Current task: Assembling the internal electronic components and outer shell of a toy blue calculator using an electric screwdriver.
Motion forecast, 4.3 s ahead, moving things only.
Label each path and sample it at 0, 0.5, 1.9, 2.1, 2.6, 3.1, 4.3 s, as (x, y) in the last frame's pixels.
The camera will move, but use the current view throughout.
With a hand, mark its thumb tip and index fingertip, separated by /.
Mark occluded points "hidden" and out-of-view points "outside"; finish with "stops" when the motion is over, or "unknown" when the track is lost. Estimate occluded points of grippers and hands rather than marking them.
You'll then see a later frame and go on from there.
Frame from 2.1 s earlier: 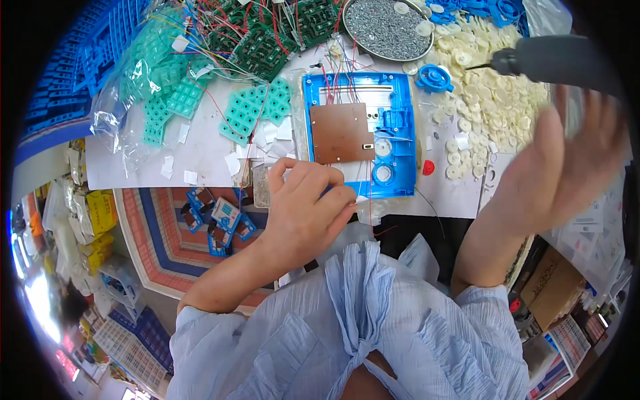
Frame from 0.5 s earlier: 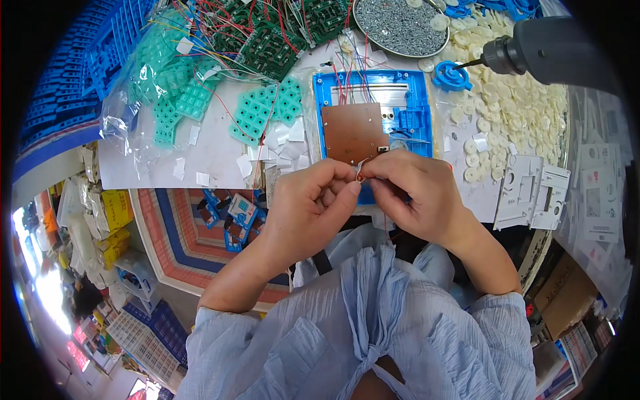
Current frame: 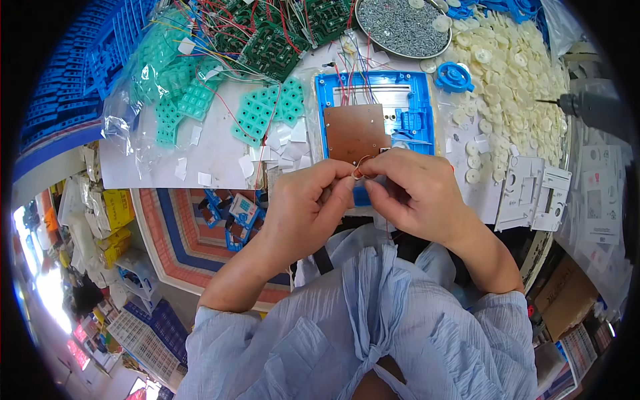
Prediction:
left hand: (348, 182)/(351, 177) (347, 182)/(347, 177) (351, 183)/(349, 180) (350, 174)/(347, 171) (354, 178)/(355, 186) (347, 177)/(334, 177) (346, 179)/(336, 183)
right hand: (370, 188)/(369, 173) (368, 189)/(368, 175) (377, 174)/(375, 169) (378, 178)/(374, 169) (378, 202)/(361, 183) (384, 218)/(371, 199) (377, 188)/(382, 183)

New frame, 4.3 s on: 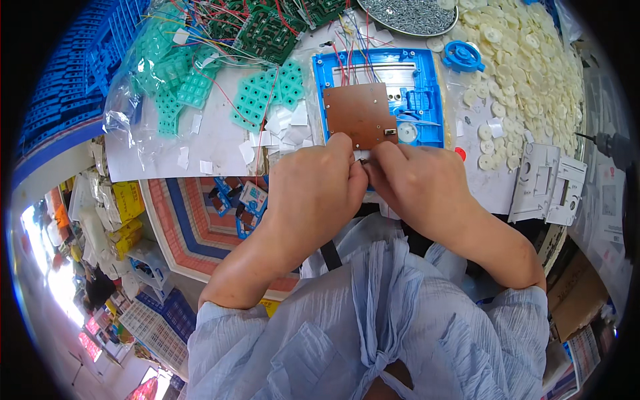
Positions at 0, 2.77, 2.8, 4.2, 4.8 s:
small switch with red wires: (343, 210) (343, 210) (343, 210) (279, 198) (285, 164)
left hand: (351, 163)/(340, 167) (350, 161)/(342, 163) (350, 161)/(343, 162) (312, 188)/(308, 194) (316, 158)/(324, 165)
right hand: (384, 173)/(389, 168) (388, 203)/(375, 162) (387, 204)/(375, 162) (386, 198)/(358, 156) (382, 201)/(356, 155)

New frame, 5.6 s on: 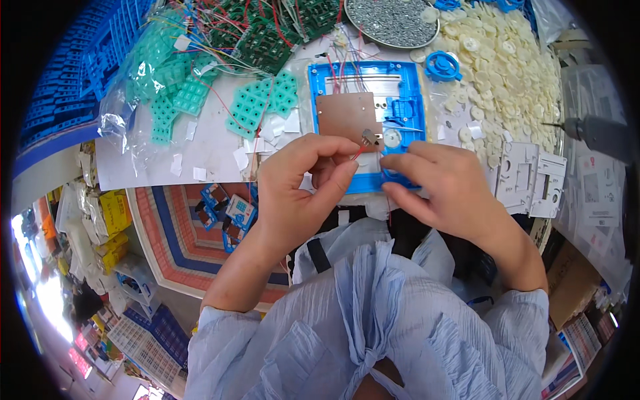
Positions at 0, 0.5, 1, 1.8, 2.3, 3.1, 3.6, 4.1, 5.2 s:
small switch with red wires: (368, 137) (385, 192) (412, 183) (414, 193) (413, 190) (419, 186) (415, 185) (409, 181) (409, 181)
left hand: (345, 167)/(348, 149) (362, 192)/(368, 185) (383, 185)/(387, 181) (384, 192)/(388, 191) (388, 193)/(395, 183) (377, 200)/(404, 188) (390, 203)/(397, 187) (350, 113)/(349, 104) (360, 139)/(351, 128)
right hand: (392, 194)/(392, 171) (405, 218)/(410, 210) (448, 172)/(448, 161) (439, 179)/(439, 167) (417, 199)/(415, 184) (422, 192)/(419, 183) (420, 186)/(423, 180) (437, 193)/(440, 168) (362, 53)/(341, 45)

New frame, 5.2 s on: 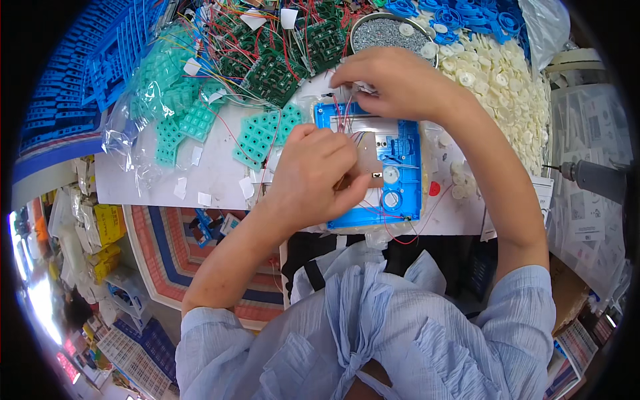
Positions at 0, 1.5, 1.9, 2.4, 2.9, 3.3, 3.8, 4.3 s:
left hand: (358, 173)/(350, 163) (362, 143)/(367, 138) (368, 141)/(369, 134) (377, 133)/(372, 127) (377, 135)/(375, 131) (370, 144)/(367, 140) (375, 159)/(378, 153) (373, 133)/(370, 124)
right hand: (362, 89)/(342, 82) (388, 143)/(394, 138) (395, 164)/(391, 147) (405, 177)/(396, 157) (403, 180)/(390, 153) (402, 182)/(387, 154) (392, 185)/(391, 167) (391, 186)/(387, 154)

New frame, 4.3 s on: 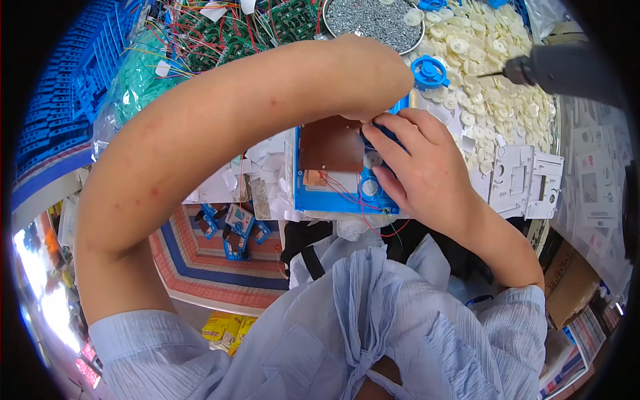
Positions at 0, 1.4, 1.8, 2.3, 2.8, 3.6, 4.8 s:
left hand: (360, 111)/(356, 101) (286, 162)/(284, 138) (341, 85)/(321, 76) (339, 100)/(335, 93) (340, 109)/(339, 102) (341, 117)/(340, 111) (326, 120)/(325, 113)
right hand: (383, 168)/(375, 132) (381, 128)/(374, 106) (343, 73)/(337, 64) (368, 103)/(358, 76) (382, 119)/(355, 73) (385, 147)/(350, 82) outside

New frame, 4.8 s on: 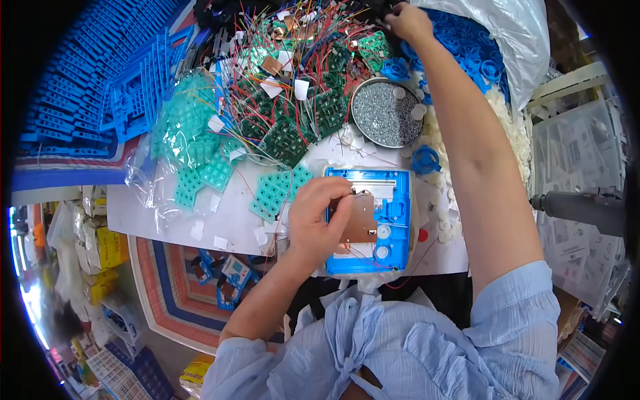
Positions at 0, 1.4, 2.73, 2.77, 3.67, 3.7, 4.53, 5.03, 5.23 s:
gray electric screwdriver: (582, 208) (582, 208) (582, 208) (582, 208) (582, 208) (582, 208) (582, 208) (544, 139) (522, 193)
black plastic module: hidden (374, 214) (373, 224) (374, 224) (368, 227) (369, 227) (374, 225) (390, 223) (390, 223)
left hand: (349, 197)/(349, 192) (351, 202)/(348, 199) (352, 213)/(347, 212) (352, 214)/(346, 213) (353, 205)/(346, 208) (352, 205)/(345, 208) (384, 116)/(386, 115) (402, 124)/(389, 124) (383, 210)/(388, 203)
right hand: (393, 15)/(401, 12) (393, 228)/(387, 195) (383, 235)/(371, 210) (383, 235)/(371, 210) (387, 240)/(369, 212) (387, 241)/(369, 213) (388, 243)/(389, 207) (596, 125)/(562, 69) (563, 206)/(550, 173)

